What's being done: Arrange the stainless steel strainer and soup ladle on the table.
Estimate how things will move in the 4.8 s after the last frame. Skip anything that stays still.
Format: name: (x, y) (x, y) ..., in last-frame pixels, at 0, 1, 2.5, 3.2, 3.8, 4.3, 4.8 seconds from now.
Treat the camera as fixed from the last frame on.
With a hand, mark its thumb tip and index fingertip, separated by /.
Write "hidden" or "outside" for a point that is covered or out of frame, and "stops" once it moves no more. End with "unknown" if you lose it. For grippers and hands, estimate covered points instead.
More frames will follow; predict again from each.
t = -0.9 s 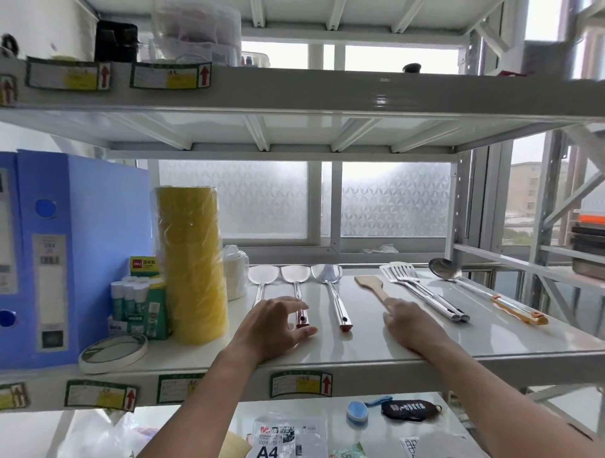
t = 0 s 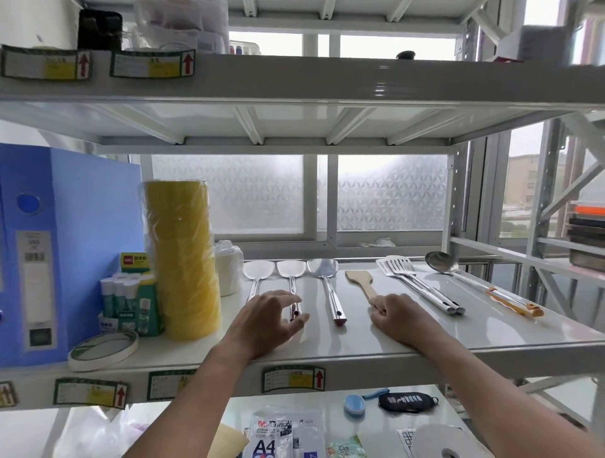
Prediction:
slotted steel turner: (417, 285) (417, 285) (402, 284) stops
right hand: (375, 309)/(374, 312) (389, 296)/(384, 292) (413, 298)/(417, 301) (454, 303)/(448, 309) (444, 302)/(438, 305) stops

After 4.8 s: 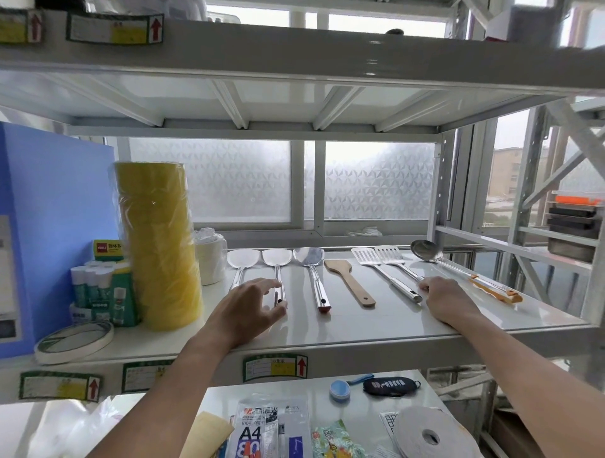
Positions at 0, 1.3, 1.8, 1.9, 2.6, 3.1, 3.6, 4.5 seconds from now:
left hand: (286, 302)/(281, 280) (286, 302)/(280, 281) (285, 302)/(280, 281) (285, 301)/(280, 281) (284, 296)/(277, 284) (283, 290)/(274, 284) stops
right hand: (430, 289)/(420, 289) (429, 292)/(419, 292) (426, 291)/(419, 291) (425, 291)/(418, 290) (432, 295)/(424, 285) (480, 282)/(472, 274) (488, 293)/(474, 283) (479, 285)/(477, 259)

